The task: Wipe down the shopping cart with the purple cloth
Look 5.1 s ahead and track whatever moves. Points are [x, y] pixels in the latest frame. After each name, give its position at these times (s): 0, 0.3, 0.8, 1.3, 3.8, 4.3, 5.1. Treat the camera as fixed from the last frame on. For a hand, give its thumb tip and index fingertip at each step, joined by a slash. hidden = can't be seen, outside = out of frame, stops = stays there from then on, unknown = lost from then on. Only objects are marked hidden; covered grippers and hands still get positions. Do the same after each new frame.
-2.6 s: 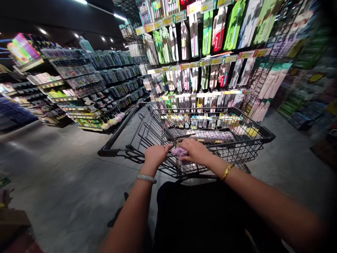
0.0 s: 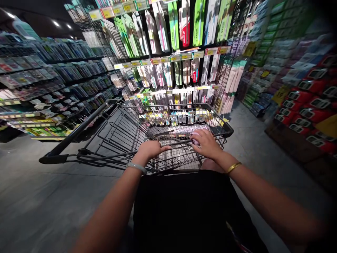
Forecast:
purple cloth: [196, 138] [223, 131] [197, 151] [168, 155] [182, 164] [188, 155] [203, 135]
right hand: [197, 143]/[192, 138] [224, 138]/[220, 131] [198, 150]/[197, 146] [166, 159]/[165, 153] [181, 153]/[181, 157] unknown

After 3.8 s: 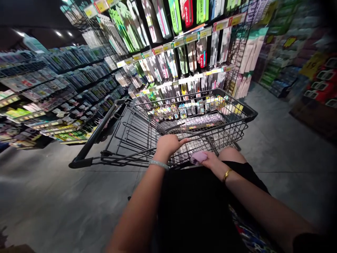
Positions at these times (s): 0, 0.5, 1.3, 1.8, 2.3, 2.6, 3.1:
purple cloth: [199, 157] [206, 148] [222, 124] [206, 131] [221, 127] [213, 128] [196, 131]
black wire shopping cart: [171, 132] [170, 131] [168, 131] [164, 132] [159, 132] [154, 132] [150, 136]
left hand: [190, 138]/[175, 148] [190, 139]/[175, 148] [185, 139]/[170, 147] [176, 140]/[163, 147] [168, 140]/[157, 147] [161, 142]/[152, 147] [189, 130]/[183, 136]

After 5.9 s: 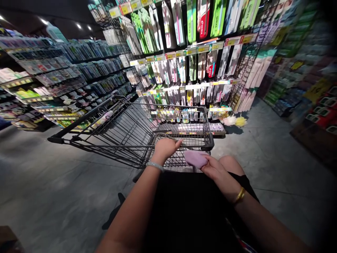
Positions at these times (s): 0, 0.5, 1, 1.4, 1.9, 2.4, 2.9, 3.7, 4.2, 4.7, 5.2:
purple cloth: hidden hidden [218, 149] [214, 148] [212, 143] [210, 139] [208, 136] [207, 126] [197, 137] [199, 141] [200, 145]
black wire shopping cart: [147, 137] [146, 134] [149, 133] [152, 133] [155, 130] [156, 128] [155, 128] [157, 127] [148, 130] [147, 133] [151, 138]
left hand: [183, 140]/[172, 150] [180, 141]/[170, 150] [211, 145]/[197, 150] [206, 148]/[193, 155] [211, 144]/[202, 137] [206, 146]/[201, 138] [206, 146]/[201, 139] [207, 147]/[201, 139] [208, 145]/[201, 149] [210, 159]/[196, 162] [210, 165]/[197, 167]

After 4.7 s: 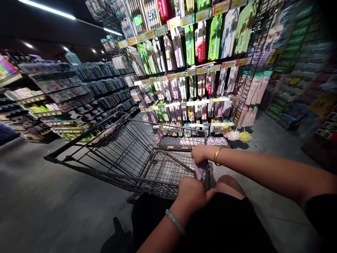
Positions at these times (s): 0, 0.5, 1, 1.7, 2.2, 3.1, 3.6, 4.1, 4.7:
purple cloth: [202, 165] [204, 169] [204, 171] [201, 179] [192, 208] [199, 206] [198, 204] [207, 155] [209, 156]
black wire shopping cart: [147, 156] [151, 161] [160, 157] [164, 159] [165, 165] [170, 166] [169, 169] [171, 164] [169, 156]
left hand: [216, 190]/[200, 191] [216, 198]/[201, 198] [213, 202]/[198, 198] [202, 216]/[190, 209] [202, 239]/[190, 229] [189, 252]/[176, 236] [195, 244]/[193, 219] [223, 221]/[211, 190] [239, 185]/[225, 183]

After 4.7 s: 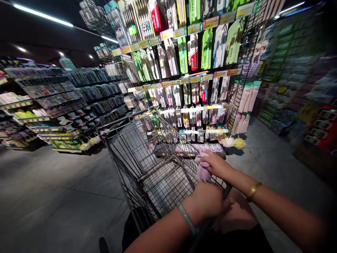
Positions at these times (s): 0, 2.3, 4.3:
purple cloth: [203, 167] [181, 136] [173, 129]
black wire shopping cart: [161, 169] [160, 178] [161, 167]
left hand: [234, 203]/[220, 198] [190, 139]/[185, 135] [174, 133]/[173, 131]
right hand: [207, 165]/[199, 162] [184, 145]/[182, 133] [184, 148]/[186, 143]

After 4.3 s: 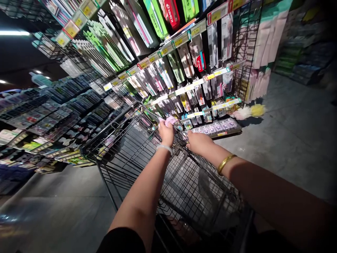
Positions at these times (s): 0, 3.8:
right hand: [189, 145]/[190, 137] [182, 138]/[190, 137]

